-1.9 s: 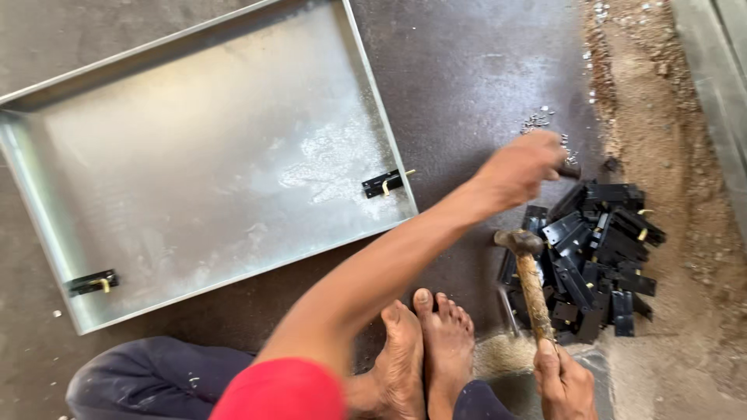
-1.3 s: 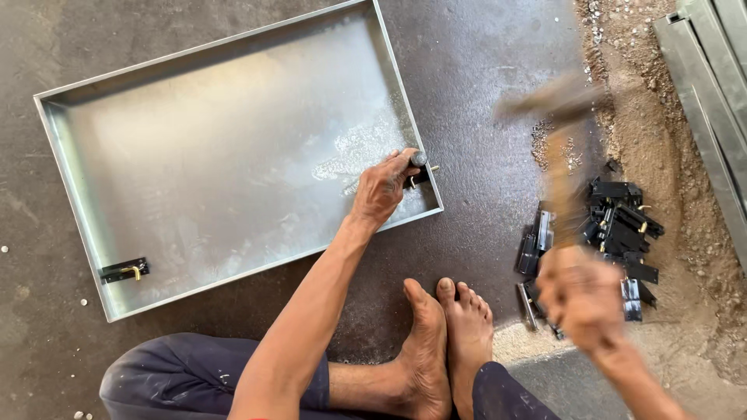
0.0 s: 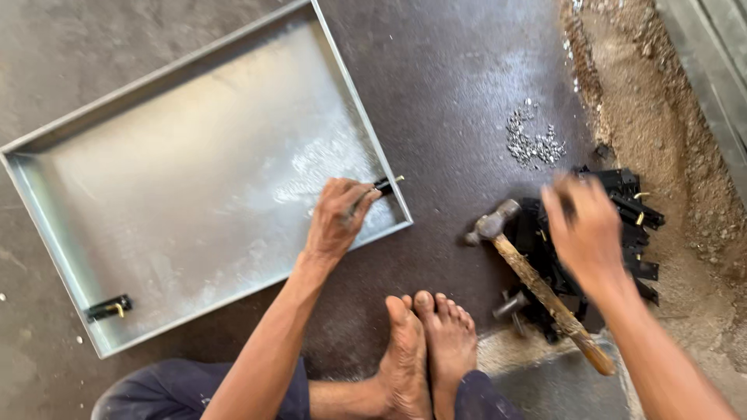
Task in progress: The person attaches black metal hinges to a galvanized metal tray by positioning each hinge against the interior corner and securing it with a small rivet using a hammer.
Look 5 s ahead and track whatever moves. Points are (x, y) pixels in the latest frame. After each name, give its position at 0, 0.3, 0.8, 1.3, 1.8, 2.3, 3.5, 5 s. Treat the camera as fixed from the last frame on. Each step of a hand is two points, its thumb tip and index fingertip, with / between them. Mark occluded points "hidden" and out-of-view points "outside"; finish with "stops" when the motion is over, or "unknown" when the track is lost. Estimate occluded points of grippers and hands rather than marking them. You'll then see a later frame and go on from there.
galvanized metal tray: (210, 181) (212, 184) (207, 178) (220, 174) (224, 176) (224, 178) (230, 179) (238, 181)
wooden-handled ball-peen hammer: (540, 288) (540, 288) (540, 288) (509, 280) (449, 233) (430, 232) (456, 174) (539, 178)
left hand: (381, 200)/(373, 185) (363, 246)/(349, 236) (344, 196)/(330, 199) (370, 224)/(362, 214) (369, 221)/(365, 215) (368, 221)/(364, 216) (370, 159)/(353, 155) (368, 164)/(360, 159)
right hand: (546, 201)/(558, 189) (540, 157)/(547, 154) (395, 197)/(388, 187) (515, 309)/(547, 283) (479, 277)/(482, 285) (456, 273)/(460, 303) (471, 251)/(468, 266) (482, 244)/(476, 270)

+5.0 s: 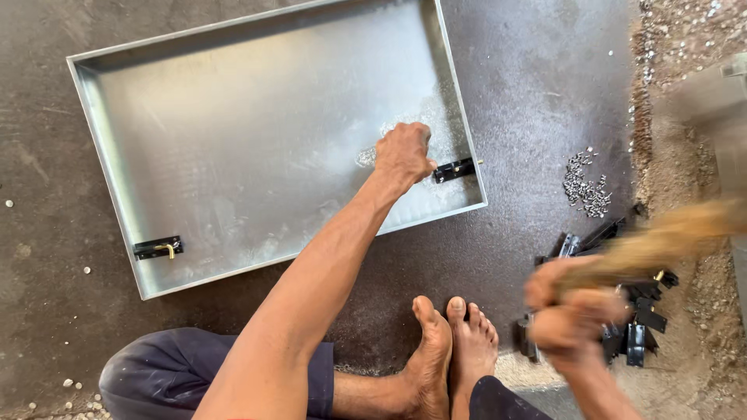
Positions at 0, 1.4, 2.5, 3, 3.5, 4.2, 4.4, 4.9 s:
galvanized metal tray: (280, 146) (135, 343) outside hidden hidden hidden hidden outside
galvanized metal tray with mottled stains: hidden hidden hidden outside outside (339, 106) (264, 131) (225, 141)
wooden-handled ball-peen hammer: (654, 239) outside stops
left hand: (427, 164)/(419, 157) (273, 286)/(293, 276) (78, 264)/(73, 268) (246, 200)/(239, 191) outside (312, 282)/(320, 268) (311, 279)/(305, 273) (360, 256)/(342, 241)
right hand: (560, 280)/(540, 300) (420, 278)/(411, 263) (174, 193)/(174, 192) outside outside (427, 367)/(429, 340) (453, 280)/(454, 262) (599, 267)/(626, 236)

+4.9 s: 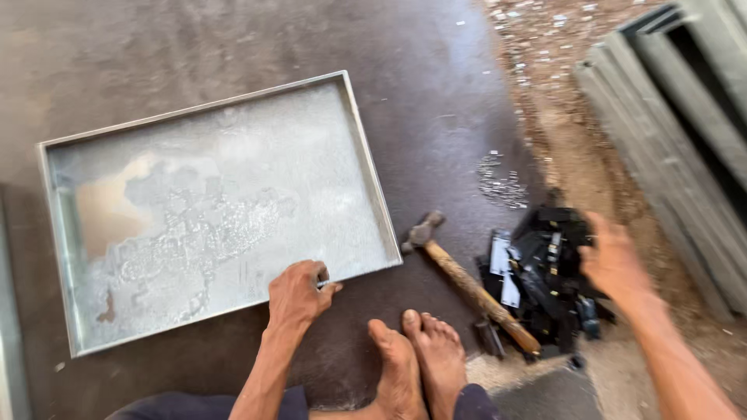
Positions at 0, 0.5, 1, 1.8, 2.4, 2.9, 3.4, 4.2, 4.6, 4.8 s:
galvanized metal tray with mottled stains: (216, 210) (231, 222) stops
wooden-handled ball-peen hammer: (473, 289) (473, 289) (464, 286) (482, 306) (482, 306) (482, 306) (482, 306) (423, 182) (401, 170) (438, 149)
black latch hinge with brass pin: hidden (435, 241) (319, 251) (343, 128) (345, 117) (339, 111) (348, 114) (348, 130) (346, 133) (343, 125)
left hand: (343, 283)/(325, 274) (383, 260)/(366, 222) (324, 265)/(316, 248) (339, 155)/(339, 152) (350, 155)/(345, 148) (349, 152)/(345, 144) (361, 151)/(353, 149) (361, 159)/(354, 157) (359, 159)/(353, 158) (355, 162)/(354, 151)
right hand: (581, 247)/(589, 209) (444, 248)/(440, 236) (451, 286)/(454, 257) (482, 191)/(490, 191) (408, 147)/(414, 146) (363, 149)/(374, 150) (424, 232)/(433, 219) (430, 205)/(434, 225) (413, 188)/(421, 211) (446, 174)/(451, 205)

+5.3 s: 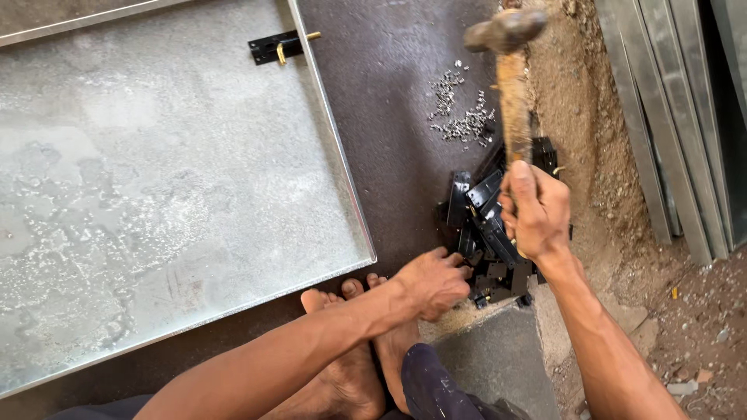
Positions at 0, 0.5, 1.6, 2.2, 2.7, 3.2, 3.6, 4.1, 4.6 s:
wooden-handled ball-peen hammer: (515, 117) (496, 137) (363, 63) (475, 131) (459, 165) (440, 143) outside (376, 71) (489, 229)
black latch hinge with brass pin: (277, 48) (277, 48) (277, 48) (277, 48) (277, 48) (277, 48) (277, 48) (277, 48) outside
short thick steel rivet setter: (438, 291) (438, 291) (438, 291) (438, 291) (392, 201) outside outside outside (431, 129)
slender steel punch: (439, 293) (453, 291) outside (342, 141) (363, 280) stops
left hand: (436, 303)/(443, 293) (460, 288)/(464, 288) (294, 13)/outside (361, 142)/(371, 144) (411, 211)/(410, 181) outside outside outside (292, 2)/outside
right hand: (521, 165)/(506, 194) (507, 182)/(501, 207) (396, 118)/(425, 158) (495, 184)/(499, 220) (475, 201)/(484, 232) (461, 185)/(461, 217) (429, 100)/(430, 141) (398, 120)/(411, 147) (510, 200)/(515, 187)

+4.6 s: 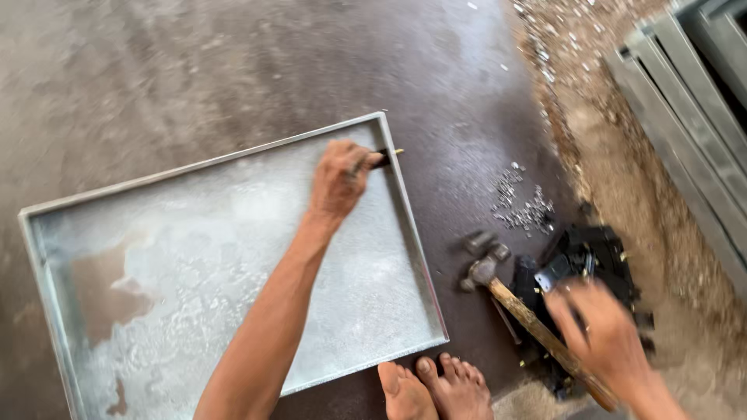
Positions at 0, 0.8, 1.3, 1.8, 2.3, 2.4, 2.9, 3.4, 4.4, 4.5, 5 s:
galvanized metal tray with mottled stains: (233, 280) (216, 316) (232, 319) (252, 295) (262, 282) (260, 285) (261, 282) (257, 286) (265, 290) (262, 294) (262, 300)
wooden-handled ball-peen hammer: (539, 330) (516, 320) (501, 314) (543, 332) (439, 243) (435, 239) (438, 231) (440, 229) (465, 210) (427, 245) (453, 259)
black latch hinge with brass pin: (376, 160) (357, 217) (351, 196) (364, 179) (386, 180) (385, 181) (387, 178) (386, 179) (391, 179) (387, 178) (382, 181)
left hand: (376, 159)/(371, 154) (295, 416)/outside (337, 412)/outside (347, 343)/(335, 346) (372, 181)/(346, 144) (372, 181)/(346, 144) (371, 178)/(341, 149) (369, 180)/(344, 141) (372, 183)/(345, 134) (371, 180)/(342, 130) (365, 175)/(348, 131)
right hand: (555, 302)/(558, 291) (426, 231)/(433, 222) (483, 296)/(492, 273) (552, 356)/(570, 342) (455, 289)/(463, 308) (451, 285)/(461, 305) (453, 279)/(462, 305) (463, 281)/(466, 302) (455, 278)/(453, 290) (453, 280)/(456, 306) (481, 305)/(484, 339)

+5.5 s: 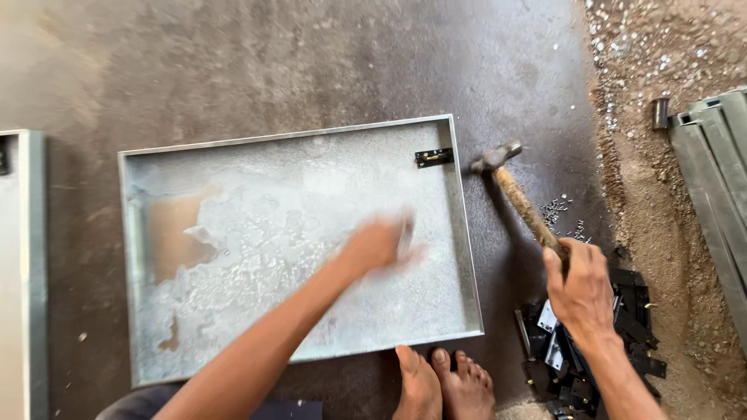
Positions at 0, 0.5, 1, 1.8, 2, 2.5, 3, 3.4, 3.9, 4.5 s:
galvanized metal tray with mottled stains: (298, 247) (311, 195) (216, 248) (274, 231) (287, 226) stops
wooden-handled ball-peen hammer: (531, 216) (516, 220) (516, 220) (516, 220) (516, 220) (516, 220) (516, 220) (516, 220) (516, 220) (504, 212)
black latch hinge with brass pin: (434, 157) (292, 215) outside (146, 325) (138, 309) stops
black latch hinge with brass pin: hidden hidden hidden (611, 277) (529, 303) (368, 252) (409, 252) (410, 246) (410, 243) (429, 242)
left hand: (422, 250)/(404, 233) (369, 192)/(332, 131) (163, 399)/(184, 368) (379, 313)/(359, 309) (442, 307)/(428, 290) (374, 260)/(371, 237) (396, 252)/(403, 251) (407, 250)/(410, 240) (408, 251)/(404, 239) (432, 249)/(420, 243)
right hand: (549, 250)/(563, 248) (445, 271)/(461, 235) (357, 306)/(342, 300) (605, 282)/(607, 268) (542, 319)/(541, 305) (544, 218)/(548, 211) (554, 215)/(554, 217) (452, 242)/(449, 234) (426, 255)/(435, 256) (515, 248)/(542, 244)

